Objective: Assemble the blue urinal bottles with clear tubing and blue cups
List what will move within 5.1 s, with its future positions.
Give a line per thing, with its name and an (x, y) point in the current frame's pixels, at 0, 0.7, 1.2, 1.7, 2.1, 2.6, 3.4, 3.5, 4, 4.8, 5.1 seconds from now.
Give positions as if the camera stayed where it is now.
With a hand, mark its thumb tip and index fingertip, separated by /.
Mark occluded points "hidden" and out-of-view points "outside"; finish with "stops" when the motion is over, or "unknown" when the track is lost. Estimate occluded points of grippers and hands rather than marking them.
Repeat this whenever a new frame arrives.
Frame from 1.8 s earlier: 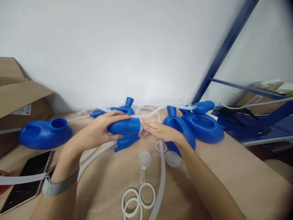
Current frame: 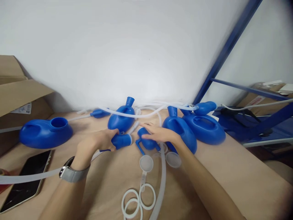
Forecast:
blue cup with handle and white rim: (121, 141) (120, 145) (118, 157) stops
blue urinal bottle: (121, 119) (121, 119) (123, 119) (124, 119) (128, 125) (128, 127) (124, 131) stops
white plastic ring: (131, 204) (128, 194) (125, 186) (129, 172) (144, 131) (152, 119) (145, 118) stops
left hand: (113, 149)/(118, 137) (124, 141)/(120, 135) (119, 119)/(116, 111) (119, 119)/(116, 113) (118, 126)/(122, 115) (125, 122)/(124, 116) (116, 124)/(121, 119) stops
right hand: (140, 136)/(138, 125) (125, 201)/(123, 202) (127, 187)/(123, 183) (132, 172)/(128, 171) (143, 135)/(138, 128) (150, 120)/(145, 116) (145, 119)/(141, 111) (145, 120)/(141, 112) (145, 121)/(140, 113) (146, 124)/(139, 114) (145, 124)/(140, 114)

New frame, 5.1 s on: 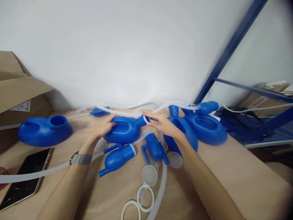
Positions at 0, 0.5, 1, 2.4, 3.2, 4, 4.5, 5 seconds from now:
left hand: (116, 123)/(121, 118) (116, 123)/(121, 119) (116, 123)/(120, 119) (116, 123)/(121, 119) (116, 123)/(121, 119) (116, 123)/(120, 120) (117, 122)/(121, 119) (99, 145)/(97, 139)

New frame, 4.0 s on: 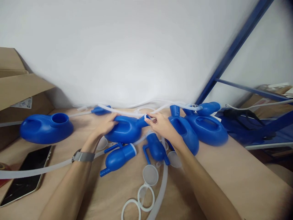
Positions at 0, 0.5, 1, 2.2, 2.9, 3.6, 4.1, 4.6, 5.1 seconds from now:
blue cup with handle and white rim: (119, 157) (119, 157) (119, 157) (117, 159) (138, 122) (138, 125) (138, 113) (143, 113) (143, 114)
clear cap with strap: (102, 144) (102, 144) (101, 143) (106, 133) (128, 115) (129, 116) (118, 109) (122, 108) (125, 111)
left hand: (117, 122)/(121, 119) (118, 121)/(122, 118) (100, 144)/(98, 137) (106, 132)/(102, 136) (141, 120)/(140, 111) (140, 119)/(132, 112) (127, 105)/(120, 102) (130, 108)/(125, 98) (130, 109)/(130, 96)
right hand: (145, 118)/(145, 113) (146, 118)/(146, 114) (146, 126)/(144, 113) (123, 169)/(126, 149) (133, 128)/(142, 105) (130, 129)/(135, 117) (141, 115)/(148, 107) (139, 120)/(144, 104) (140, 120)/(143, 104)

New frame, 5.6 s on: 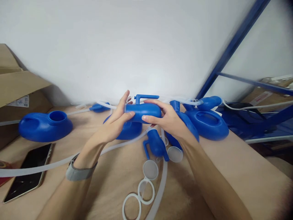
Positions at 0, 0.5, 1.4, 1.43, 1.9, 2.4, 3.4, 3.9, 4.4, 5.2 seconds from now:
blue cup with handle and white rim: (144, 112) (142, 128) (147, 138) (146, 138) (143, 130) (143, 129) (141, 130) (142, 129) (144, 129) (148, 129)
clear cap with strap: (125, 110) (132, 115) (130, 119) (130, 119) (131, 115) (130, 118) (127, 125) (131, 118) (132, 119) (133, 128)
left hand: (133, 111)/(128, 90) (141, 115)/(138, 96) (145, 115)/(144, 118) (146, 117)/(144, 119) (142, 114)/(140, 108) (142, 115)/(142, 118) (141, 115)/(135, 115) (139, 116)/(138, 118) (140, 115)/(141, 115) (143, 110)/(142, 116)
right hand: (141, 117)/(142, 101) (139, 139)/(140, 130) (141, 118)/(142, 118) (140, 119)/(141, 119) (140, 114)/(138, 115) (141, 114)/(138, 114) (141, 114)/(140, 120) (142, 116)/(140, 119) (145, 117)/(145, 120) (150, 109)/(151, 118)

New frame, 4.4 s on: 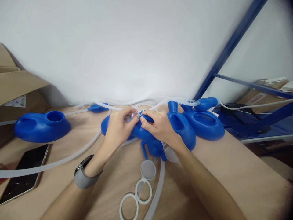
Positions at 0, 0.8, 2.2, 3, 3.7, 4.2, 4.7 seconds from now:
blue cup with handle and white rim: (141, 130) (145, 129) (144, 131) (146, 132) (137, 130) (120, 158) (126, 161)
clear cap with strap: (129, 120) (130, 128) (133, 130) (127, 128) (123, 126) (118, 140) hidden
left hand: (138, 115)/(139, 116) (140, 110)/(140, 117) (141, 117)/(141, 123) (142, 117)/(143, 121) (136, 132)/(134, 119) (126, 146)/(121, 143) (131, 144)/(129, 144)
right hand: (142, 117)/(142, 121) (147, 109)/(148, 118) (144, 120)/(149, 122) (146, 122)/(153, 125) (138, 119)/(134, 119) (147, 133)/(145, 126) (146, 132)/(141, 127)

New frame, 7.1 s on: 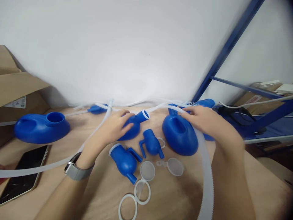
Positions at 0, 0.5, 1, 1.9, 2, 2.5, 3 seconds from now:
blue urinal bottle: (125, 127) (120, 123) stops
clear corrugated tube: hidden (229, 132) (237, 79) (195, 127) (202, 123) (196, 117) (191, 118)
left hand: (132, 123)/(134, 115) (131, 132)/(136, 123) (130, 106)/(137, 111) (149, 125)/(147, 114) (147, 123)/(143, 113) (138, 115)/(139, 117) (134, 114)/(135, 117)

